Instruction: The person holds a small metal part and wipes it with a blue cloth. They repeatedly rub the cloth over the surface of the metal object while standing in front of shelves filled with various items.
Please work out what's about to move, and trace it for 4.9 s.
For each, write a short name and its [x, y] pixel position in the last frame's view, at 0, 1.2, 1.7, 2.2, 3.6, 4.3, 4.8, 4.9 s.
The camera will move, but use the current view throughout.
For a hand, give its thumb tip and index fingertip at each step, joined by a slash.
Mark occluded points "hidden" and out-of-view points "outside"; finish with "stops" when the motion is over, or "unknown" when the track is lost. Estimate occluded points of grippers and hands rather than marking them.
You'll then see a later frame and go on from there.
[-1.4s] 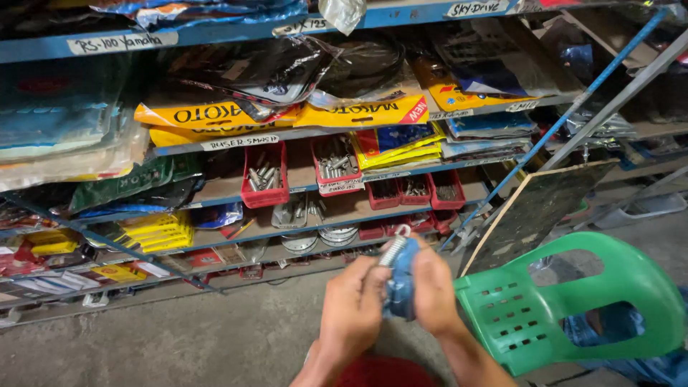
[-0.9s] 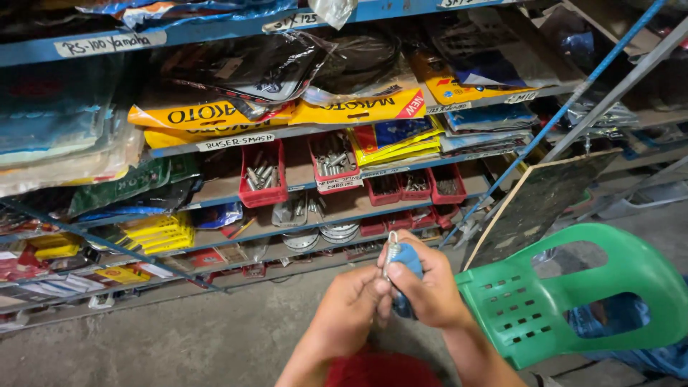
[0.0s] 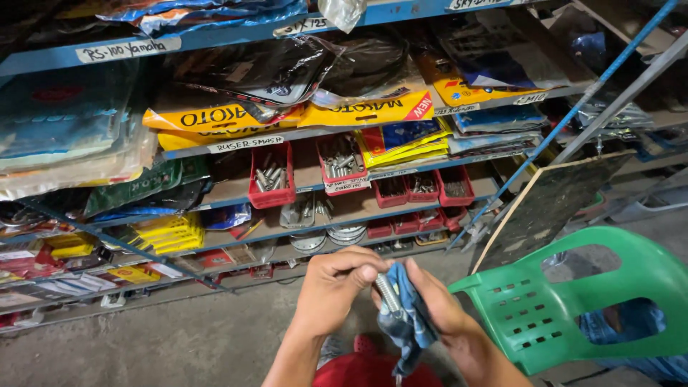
blue cloth: [406, 320] [401, 316] [400, 280] [398, 295] [381, 301] [389, 294] [390, 301] [383, 311]
shiny silver spring: [387, 292] [357, 251] [383, 260] [379, 248] [366, 269] [365, 280] [363, 281] [364, 274]
left hand: [376, 273]/[383, 268] [335, 247]/[339, 247] [380, 285]/[379, 259] [375, 276]/[373, 250] [320, 257]/[379, 243] [337, 262]/[380, 244] [331, 259]/[379, 250] [331, 258]/[378, 247]
right hand: [411, 263]/[380, 279] [396, 283]/[372, 280] [390, 262]/[390, 232] [390, 282]/[392, 271] [368, 294]/[371, 284] [376, 287]/[377, 270] [376, 286]/[380, 280] [367, 300]/[373, 299]

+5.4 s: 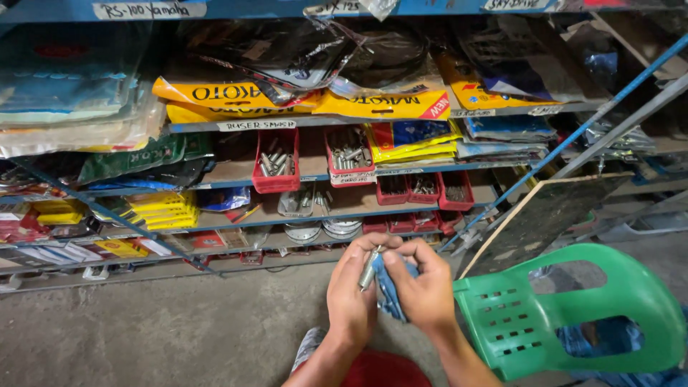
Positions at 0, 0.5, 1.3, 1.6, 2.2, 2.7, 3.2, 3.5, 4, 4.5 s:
blue cloth: [393, 288] [398, 302] [389, 283] [381, 294] [345, 283] [308, 276] [324, 280] [317, 284] [330, 277] [324, 290]
shiny silver spring: [369, 270] [387, 261] [368, 278] [369, 263] [322, 264] [280, 261] [294, 257] [293, 247] [290, 264] [293, 260]
left hand: [357, 252]/[386, 240] [380, 271]/[395, 238] [332, 257]/[381, 242] [339, 253]/[386, 242] [298, 241]/[341, 218] [246, 233]/[300, 215] [262, 231]/[314, 220] [253, 225]/[307, 213] [266, 238]/[309, 224] [275, 245]/[308, 232]
right hand: [389, 261]/[391, 258] [388, 271]/[376, 264] [386, 264]/[383, 256] [373, 284]/[366, 275] [347, 249]/[331, 251] [306, 246]/[296, 244] [313, 265]/[314, 266] [303, 274]/[307, 276] [318, 256]/[318, 240] [310, 282]/[306, 258]

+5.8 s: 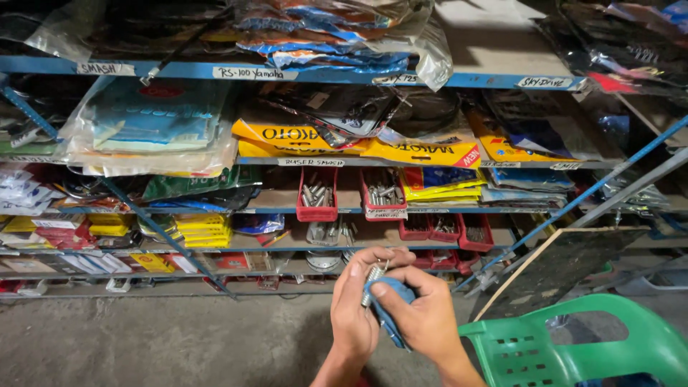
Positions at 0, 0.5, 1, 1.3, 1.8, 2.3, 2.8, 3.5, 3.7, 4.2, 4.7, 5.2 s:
shiny silver spring: [372, 284] [374, 286] [369, 279] [364, 282] [370, 272] [369, 278] [386, 276] [375, 281] [373, 291] [370, 288] [376, 292] [372, 278]
left hand: [358, 266]/[389, 254] [362, 263]/[397, 255] [355, 258]/[387, 249] [344, 255]/[382, 251] [358, 259]/[382, 244] [337, 256]/[388, 258] [379, 276]/[407, 255] [338, 266]/[391, 259] [342, 270]/[393, 260] [339, 269]/[388, 261] [361, 267]/[396, 260] [345, 274]/[382, 256]
right hand: [378, 293]/[379, 288] [389, 276]/[388, 267] [378, 285]/[376, 280] [376, 285]/[375, 279] [367, 295]/[364, 287] [369, 296]/[374, 302] [380, 295]/[388, 304] [370, 304]/[375, 308] [388, 278]/[385, 269] [376, 304]/[382, 269] [385, 287]/[379, 286] [371, 299]/[374, 293]

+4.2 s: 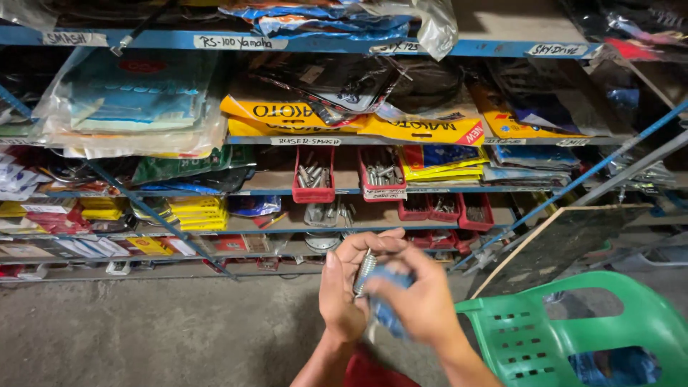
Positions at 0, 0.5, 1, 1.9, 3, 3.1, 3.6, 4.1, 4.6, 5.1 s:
blue cloth: [388, 299] [393, 297] [383, 298] [389, 291] [387, 302] [387, 302] [385, 303] [386, 286] [381, 287] [373, 286]
shiny silver spring: [364, 273] [371, 277] [367, 263] [362, 277] [376, 265] [376, 264] [372, 266] [363, 274] [359, 271] [354, 227]
left hand: [332, 254]/[383, 245] [355, 251]/[392, 244] [339, 259]/[377, 239] [344, 256]/[381, 241] [354, 255]/[388, 245] [354, 255]/[388, 245] [346, 252]/[382, 242] [342, 247]/[381, 243] [344, 243]/[375, 237] [355, 238]/[356, 211]
right hand: [372, 288]/[378, 252] [380, 271]/[374, 269] [367, 283]/[369, 277] [378, 270]/[375, 262] [374, 288]/[374, 288] [374, 288]/[374, 288] [369, 293]/[371, 294] [377, 266]/[374, 259] [370, 268]/[368, 262] [361, 267]/[355, 263]

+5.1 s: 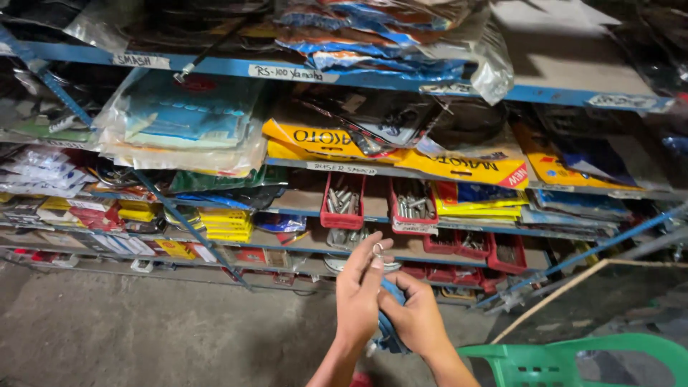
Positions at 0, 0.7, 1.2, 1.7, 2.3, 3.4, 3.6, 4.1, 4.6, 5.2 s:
blue cloth: [390, 317] [356, 242] [402, 238] [434, 231] [440, 236] [427, 265] [409, 283] [403, 302] [389, 312] [423, 296]
shiny silver spring: [378, 255] [339, 211] hidden hidden hidden hidden hidden hidden hidden hidden
dull rusty spring: hidden hidden hidden hidden hidden [417, 243] [409, 240] [385, 277] [377, 277] [399, 274]
left hand: [379, 266]/[382, 238] [342, 217]/[340, 211] [390, 218]/[391, 212] [420, 215]/[419, 217] [420, 212]/[408, 209] [414, 242]/[418, 230] [394, 234]/[417, 224] [361, 249]/[405, 256] [354, 246]/[393, 258] [384, 245]/[417, 248]
right hand: [381, 296]/[375, 290] [352, 217]/[352, 215] [402, 217]/[404, 214] [434, 218]/[438, 214] [442, 219]/[445, 216] [427, 239]/[415, 242] [407, 256]/[395, 260] [399, 273]/[396, 283] [380, 286]/[387, 306] [416, 263]/[415, 277]

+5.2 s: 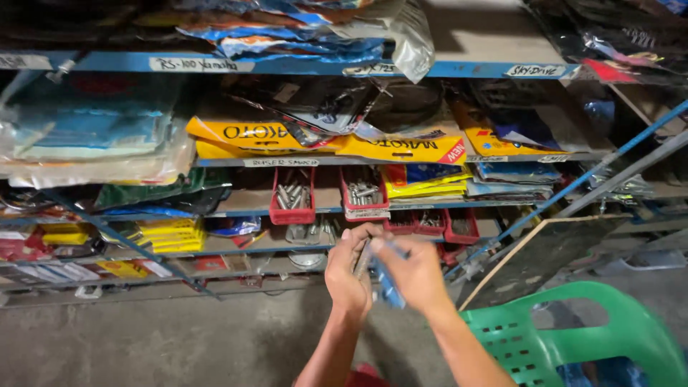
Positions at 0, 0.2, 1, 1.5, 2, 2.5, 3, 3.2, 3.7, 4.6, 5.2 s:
blue cloth: [389, 277] [388, 288] [366, 299] [348, 329] [359, 303] [406, 304] [412, 296] [418, 303] [440, 290] [441, 296] [444, 296]
dull rusty spring: [362, 260] [373, 249] [343, 255] [318, 294] [336, 287] [385, 275] [410, 273] [414, 261] [435, 278] [436, 285] [440, 283]
left hand: [345, 234]/[376, 232] [352, 231]/[383, 226] [341, 275]/[346, 226] [321, 335]/[324, 263] [346, 327]/[348, 252] [393, 318]/[390, 243] [420, 311]/[413, 239] [433, 299]/[416, 230] [445, 314]/[438, 247] [444, 320]/[438, 253] [454, 317]/[439, 249]
right hand: [379, 247]/[379, 261] [373, 264]/[379, 279] [348, 275]/[345, 272] [341, 297]/[329, 291] [359, 276]/[364, 265] [393, 279]/[389, 246] [415, 267]/[405, 254] [418, 283]/[413, 265] [439, 264]/[432, 249] [440, 268]/[434, 254] [443, 270]/[436, 257]

